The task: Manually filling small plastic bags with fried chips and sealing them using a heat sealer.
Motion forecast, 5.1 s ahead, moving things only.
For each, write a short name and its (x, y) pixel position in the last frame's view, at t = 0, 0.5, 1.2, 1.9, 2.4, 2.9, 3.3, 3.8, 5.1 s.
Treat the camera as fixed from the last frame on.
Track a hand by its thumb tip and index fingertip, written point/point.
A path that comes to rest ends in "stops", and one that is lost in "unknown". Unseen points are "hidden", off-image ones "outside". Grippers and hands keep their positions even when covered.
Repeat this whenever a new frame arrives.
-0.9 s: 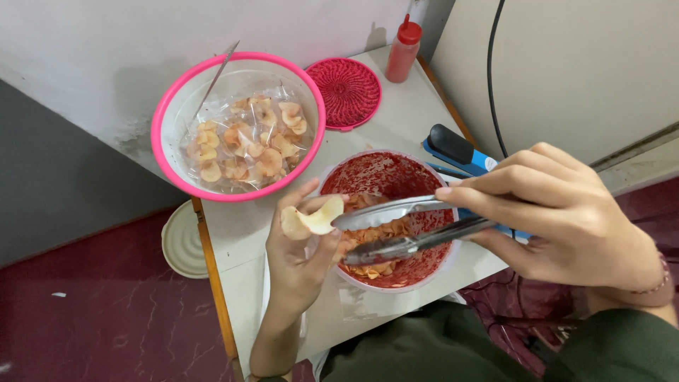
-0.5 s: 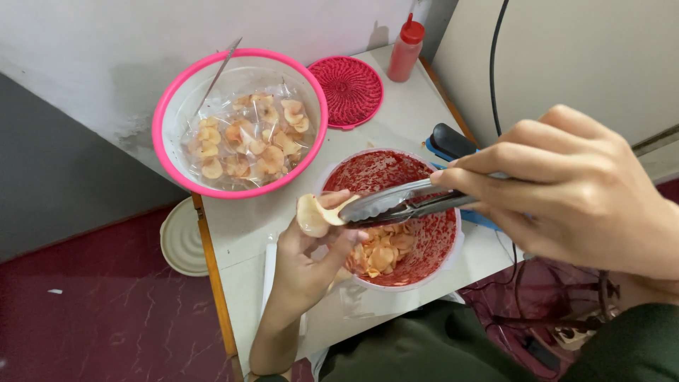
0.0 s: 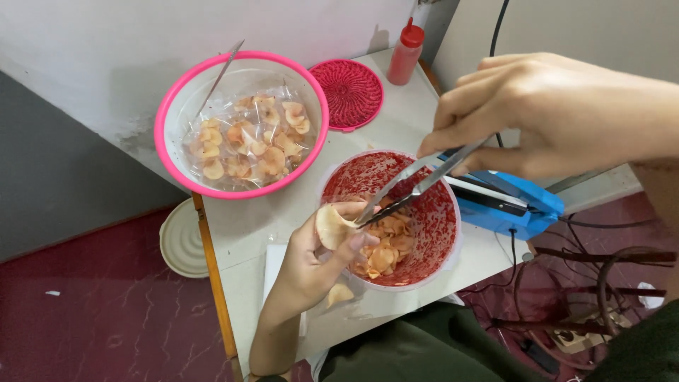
small clear plastic bag with chips: (342, 267) (339, 264) (348, 254) (347, 263) (355, 254) (344, 249) (346, 246) stops
large pale curled chip: (337, 225) (344, 223) (337, 215) (335, 221) (335, 217) (336, 212) (338, 207) stops
left hand: (362, 238)/(365, 211) (333, 217)/(368, 213) (328, 209)/(358, 196) (333, 209)/(366, 202) (347, 223)/(362, 191) (334, 213)/(351, 194) (333, 213)/(346, 187) (326, 216)/(342, 184) (337, 215)/(348, 189)
right hand: (461, 174)/(422, 158) (457, 178)/(421, 165) (451, 169)/(419, 152) (450, 174)/(414, 166) (451, 170)/(417, 154) (451, 172)/(415, 157) (456, 174)/(418, 152) (451, 174)/(413, 150) (448, 170)/(413, 151)

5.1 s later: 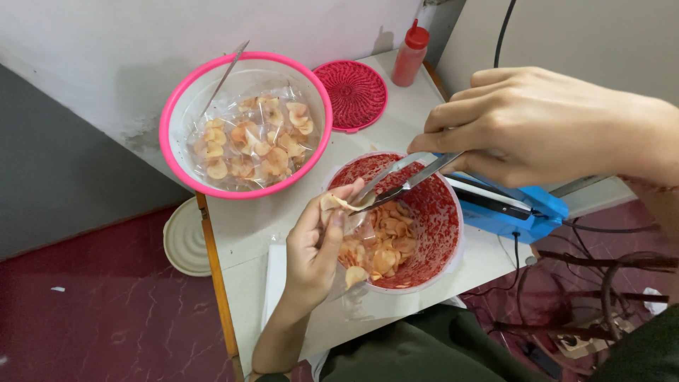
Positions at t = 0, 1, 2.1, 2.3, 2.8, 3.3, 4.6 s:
metal tongs: (417, 172) (418, 175) (413, 154) (417, 154) (435, 142) (428, 148) (402, 183)
large pale curled chip: (339, 206) (348, 221) (343, 210) (344, 210) (348, 210) (355, 215) (371, 231)
left hand: (339, 215)/(351, 189) (331, 214)/(360, 195) (326, 214)/(343, 180) (326, 217)/(340, 181) (319, 215)/(342, 186) (332, 225)/(354, 188) (341, 231)/(362, 190)
right hand: (451, 171)/(416, 151) (454, 169)/(419, 161) (447, 159)/(416, 139) (444, 162)/(417, 146) (467, 153)/(433, 126) (466, 152)/(431, 140) (445, 176)/(447, 168)

